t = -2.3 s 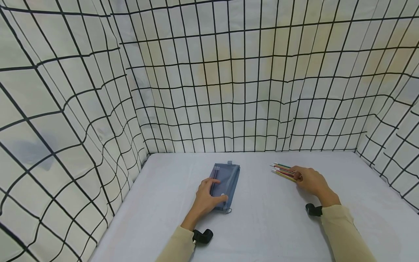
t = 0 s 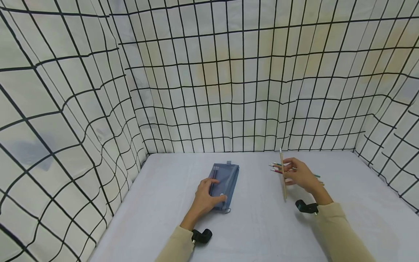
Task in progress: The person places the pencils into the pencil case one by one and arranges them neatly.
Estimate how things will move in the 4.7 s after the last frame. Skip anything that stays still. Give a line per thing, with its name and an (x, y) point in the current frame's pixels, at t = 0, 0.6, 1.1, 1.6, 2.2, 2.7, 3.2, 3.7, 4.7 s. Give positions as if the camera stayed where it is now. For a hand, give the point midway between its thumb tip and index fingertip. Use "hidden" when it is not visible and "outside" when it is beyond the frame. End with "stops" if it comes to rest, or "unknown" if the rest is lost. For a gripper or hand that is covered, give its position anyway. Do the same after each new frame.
yellow pencil: (283, 175) (274, 178) (261, 187) (246, 192) (236, 190) (232, 190) (229, 191) hidden hidden
right hand: (273, 167) (265, 171) (252, 177) (237, 182) (229, 182) (225, 179) (223, 179) (226, 179) (263, 171)

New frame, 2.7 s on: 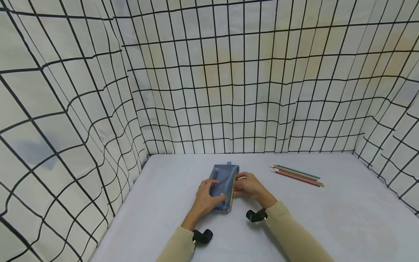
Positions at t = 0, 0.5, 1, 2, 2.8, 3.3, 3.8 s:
right hand: (225, 180) (224, 180) (227, 180) (263, 172) (275, 173) (277, 174) (280, 175)

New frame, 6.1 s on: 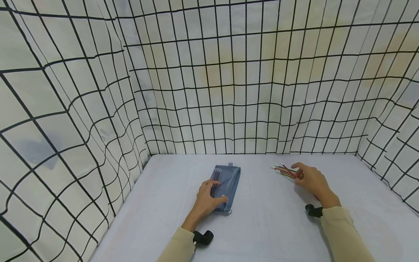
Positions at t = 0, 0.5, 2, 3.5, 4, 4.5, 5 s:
red pencil: (299, 178) (299, 179) (284, 180) (248, 196) (239, 195) (233, 193) (230, 194)
right hand: (285, 173) (286, 168) (275, 166) (241, 184) (231, 183) (226, 180) (225, 180)

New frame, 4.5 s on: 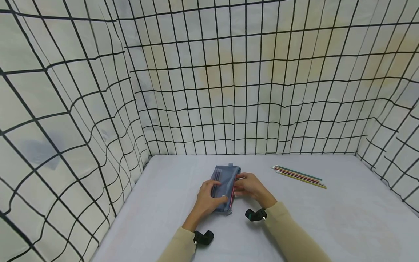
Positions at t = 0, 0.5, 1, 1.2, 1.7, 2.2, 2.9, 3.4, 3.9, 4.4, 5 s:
right hand: (226, 180) (226, 180) (228, 178) (232, 176) (243, 170) (260, 169) (275, 170) (280, 172) (283, 173) (286, 174) (287, 177)

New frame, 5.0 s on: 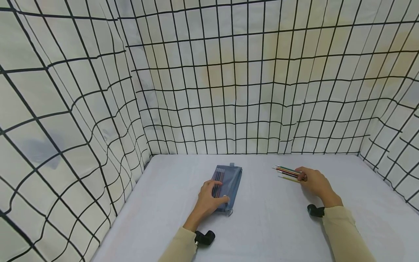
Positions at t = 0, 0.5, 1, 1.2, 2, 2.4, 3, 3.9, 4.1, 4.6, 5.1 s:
yellow pencil: (301, 183) (302, 183) (303, 182) (304, 179) (305, 174) (304, 174) (298, 175) (283, 181) (281, 182) (272, 186) (261, 192)
right hand: (289, 177) (289, 177) (288, 174) (289, 172) (291, 166) (291, 165) (288, 164) (275, 169) (271, 171) (263, 174) (252, 179)

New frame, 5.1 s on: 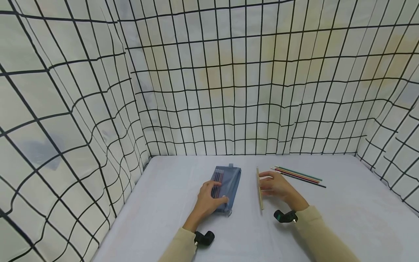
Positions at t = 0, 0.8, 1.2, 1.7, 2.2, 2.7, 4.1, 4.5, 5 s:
yellow pencil: (259, 190) (244, 196) (237, 194) (233, 193) hidden hidden hidden hidden hidden
right hand: (251, 180) (236, 186) (229, 183) (226, 182) (227, 180) (232, 179) (276, 169) (280, 171) (285, 173)

